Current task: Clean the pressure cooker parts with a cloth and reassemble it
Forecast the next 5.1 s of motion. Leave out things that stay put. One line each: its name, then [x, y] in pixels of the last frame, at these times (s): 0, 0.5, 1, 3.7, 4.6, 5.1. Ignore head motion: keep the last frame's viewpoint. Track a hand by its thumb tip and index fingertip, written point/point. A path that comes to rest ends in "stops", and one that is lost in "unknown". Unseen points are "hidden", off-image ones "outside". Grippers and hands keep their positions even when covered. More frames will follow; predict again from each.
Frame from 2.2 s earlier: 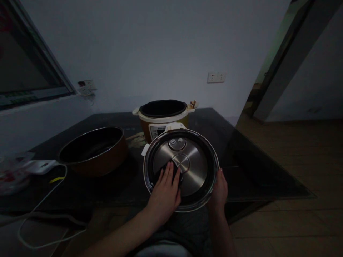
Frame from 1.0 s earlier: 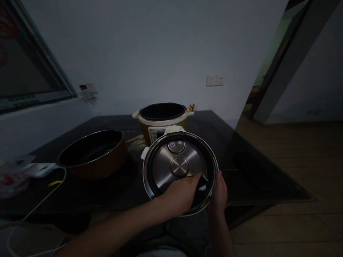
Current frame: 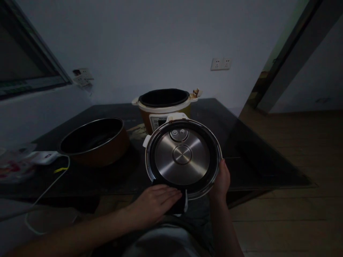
black and white cloth: [176, 198] [148, 167] [154, 141] [219, 139] [214, 140] [203, 129]
left hand: [170, 209]/[183, 196] [143, 182]/[155, 174] [154, 150]/[155, 148] [225, 157]/[228, 137] [214, 146]/[217, 139] [200, 131]/[200, 129]
right hand: [223, 159]/[213, 155] [222, 159]/[213, 156] [221, 159]/[213, 156] [229, 161]/[214, 153] [228, 162]/[214, 153] [223, 159]/[213, 154]

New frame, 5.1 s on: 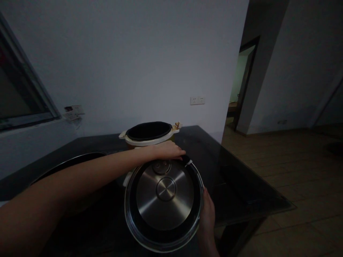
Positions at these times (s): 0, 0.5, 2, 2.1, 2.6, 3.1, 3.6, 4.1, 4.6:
black and white cloth: [184, 158] [170, 152] [157, 154] [161, 153] [148, 159] [130, 184] [145, 166] [157, 159] [135, 181]
left hand: [182, 160]/[182, 158] [162, 153]/[173, 149] [149, 160]/[161, 153] [155, 157]/[166, 151] [140, 165]/[150, 156] [120, 198]/[131, 185] [138, 168]/[148, 158] [148, 159]/[159, 145] [126, 192]/[131, 168]

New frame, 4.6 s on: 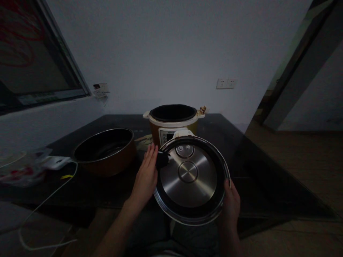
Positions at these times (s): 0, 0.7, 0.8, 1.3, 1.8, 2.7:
black and white cloth: [161, 159] [162, 160] [162, 153] [168, 145] [157, 172] [146, 186]
left hand: [152, 167]/[159, 147] [154, 165]/[157, 146] [156, 157]/[158, 140] [162, 151]/[166, 136] [153, 181]/[151, 161] [153, 162]/[157, 165]

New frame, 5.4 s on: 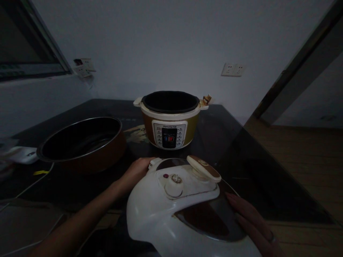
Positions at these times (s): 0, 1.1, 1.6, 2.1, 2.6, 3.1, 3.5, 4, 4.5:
pressure cooker lid: [185, 206] [186, 212] [186, 201] [186, 199] [172, 209] [182, 201] [184, 198] [182, 194] [182, 194]
black and white cloth: hidden outside [125, 249] [108, 227] [180, 202] [233, 175] [199, 165] [198, 159] [197, 157]
left hand: [158, 170]/[163, 166] [143, 234]/[150, 241] [146, 218]/[152, 230] [120, 192]/[134, 195] [173, 197]/[180, 185] [161, 202]/[160, 181] [170, 214]/[169, 184] [170, 208]/[168, 183] [170, 208]/[169, 184]
right hand: [239, 235]/[232, 217] [223, 239]/[208, 235] [216, 223]/[202, 220] outside/[210, 224] [175, 211]/[184, 186] [231, 169]/[235, 161] [198, 175]/[191, 163] [199, 165]/[191, 156] [199, 156]/[194, 154]

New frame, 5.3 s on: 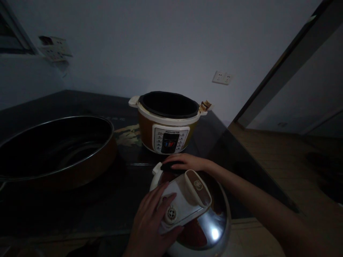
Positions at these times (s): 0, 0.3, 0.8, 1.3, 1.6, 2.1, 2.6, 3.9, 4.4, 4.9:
black and white cloth: [171, 166] [185, 161] [176, 166] [192, 161] [220, 188] [214, 182] [210, 173] [193, 163] [223, 194] [233, 213]
right hand: [171, 169]/[161, 165] [188, 165]/[180, 158] [180, 171]/[169, 163] [195, 162]/[186, 156] [220, 189]/[215, 176] [211, 176]/[205, 165] [210, 174]/[204, 164] [196, 167]/[189, 158] [228, 200]/[220, 185] [242, 215]/[237, 198]

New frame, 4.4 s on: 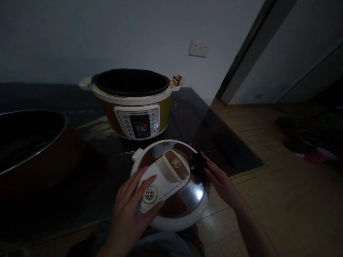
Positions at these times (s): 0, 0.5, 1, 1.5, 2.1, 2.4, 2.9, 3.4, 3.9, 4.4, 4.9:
pressure cooker lid: [169, 183] [169, 182] [168, 181] [167, 177] [167, 176] [167, 178] [167, 178] [167, 177] [167, 176] [168, 177] [170, 175]
black and white cloth: [199, 165] [209, 178] [196, 155] [188, 200] [184, 152] [192, 166] [207, 183] [179, 198] [171, 207] [153, 207] [187, 193]
left hand: [156, 196]/[155, 177] [155, 195]/[155, 177] [156, 194]/[154, 177] [156, 190]/[154, 173] [158, 191]/[153, 173] [152, 187]/[152, 172] [152, 192]/[150, 170] [150, 192]/[152, 173] [149, 191]/[153, 172] [147, 192]/[152, 172] [155, 198]/[154, 173]
right hand: [202, 169]/[196, 157] [215, 178]/[212, 165] [196, 154]/[192, 145] [184, 212]/[182, 195] [185, 150]/[179, 142] [196, 168]/[185, 156] [210, 185]/[210, 172] [171, 215]/[161, 205] [173, 231]/[157, 231] [150, 235]/[137, 232] [188, 214]/[179, 205]

